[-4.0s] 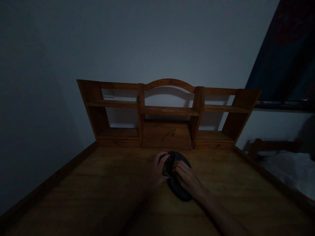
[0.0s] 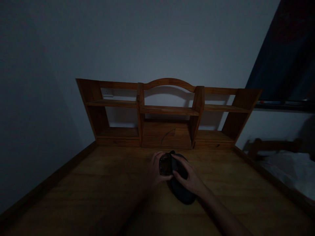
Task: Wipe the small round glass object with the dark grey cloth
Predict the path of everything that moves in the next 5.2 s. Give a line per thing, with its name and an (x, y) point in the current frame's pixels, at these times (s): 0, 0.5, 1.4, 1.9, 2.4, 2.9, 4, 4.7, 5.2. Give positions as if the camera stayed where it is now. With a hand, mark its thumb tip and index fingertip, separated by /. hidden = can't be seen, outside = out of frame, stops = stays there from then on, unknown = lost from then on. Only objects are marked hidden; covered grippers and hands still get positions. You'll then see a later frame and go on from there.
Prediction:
dark grey cloth: (182, 182) (181, 181) (180, 179) (178, 174) (178, 175) (176, 178) (177, 178) (180, 179) (184, 179)
left hand: (171, 173)/(165, 154) (171, 170)/(163, 153) (172, 171)/(165, 153) (165, 169)/(169, 154) (165, 170)/(169, 154) (163, 167)/(167, 152) (163, 165)/(169, 153) (171, 170)/(169, 153) (175, 171)/(169, 151)
right hand: (175, 172)/(174, 156) (176, 169)/(174, 157) (177, 170)/(170, 163) (172, 170)/(165, 167) (173, 170)/(171, 171) (172, 171)/(169, 167) (170, 176)/(169, 170) (168, 172)/(169, 167) (174, 172)/(172, 167)

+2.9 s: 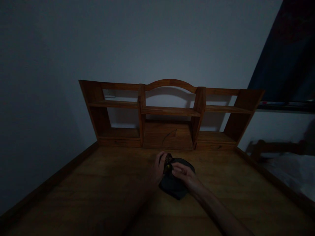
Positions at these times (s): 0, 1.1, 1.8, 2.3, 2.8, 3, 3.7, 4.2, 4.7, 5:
dark grey cloth: (177, 180) (178, 180) (181, 180) (186, 180) (183, 188) (186, 191) stops
left hand: (164, 168)/(168, 153) (164, 166)/(170, 154) (172, 172)/(170, 154) (176, 173)/(170, 152) (167, 169)/(173, 154) (167, 170)/(178, 157) (173, 173)/(167, 153) (175, 173)/(170, 152) (169, 171)/(175, 156) (174, 175)/(169, 152)
right hand: (173, 172)/(170, 168) (171, 178)/(170, 172) (169, 173)/(170, 168) (175, 173)/(173, 168) (172, 177)/(171, 168) (176, 171)/(173, 165) (175, 169)/(173, 164) (177, 169)/(175, 163) stops

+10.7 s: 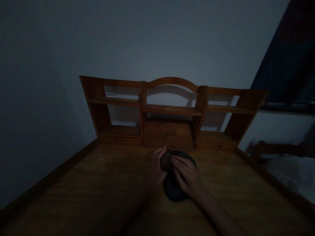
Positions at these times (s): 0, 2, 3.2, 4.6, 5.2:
dark grey cloth: (179, 177) (181, 172) (178, 168) stops
right hand: (177, 172)/(170, 161) (173, 175)/(168, 162) stops

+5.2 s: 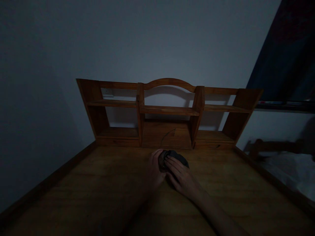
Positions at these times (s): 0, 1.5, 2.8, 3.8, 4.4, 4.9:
dark grey cloth: (176, 168) (179, 178) (183, 184) (182, 186) (182, 186) (176, 186)
right hand: (171, 174)/(164, 163) (177, 172)/(169, 167) (178, 175)/(174, 169) (174, 177)/(168, 165) (175, 177)/(166, 167) (169, 177)/(165, 170)

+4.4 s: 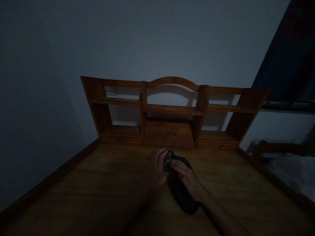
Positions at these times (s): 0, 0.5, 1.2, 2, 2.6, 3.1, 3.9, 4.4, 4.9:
dark grey cloth: (185, 186) (179, 185) (179, 184) (179, 184) (178, 184) (178, 185) (179, 182) (180, 185) (179, 186)
left hand: (167, 164)/(168, 151) (166, 164)/(168, 151) (165, 163)/(168, 150) (165, 164)/(169, 152) (165, 162)/(167, 150) (167, 158)/(162, 148) (170, 162)/(162, 148) (173, 167)/(168, 153) unknown
right hand: (178, 176)/(169, 166) (172, 176)/(168, 168) (177, 175)/(168, 167) (176, 174)/(168, 167) (178, 175)/(172, 172) (180, 174)/(171, 166) (184, 172)/(176, 165) (183, 169)/(176, 158) (178, 171)/(174, 155)

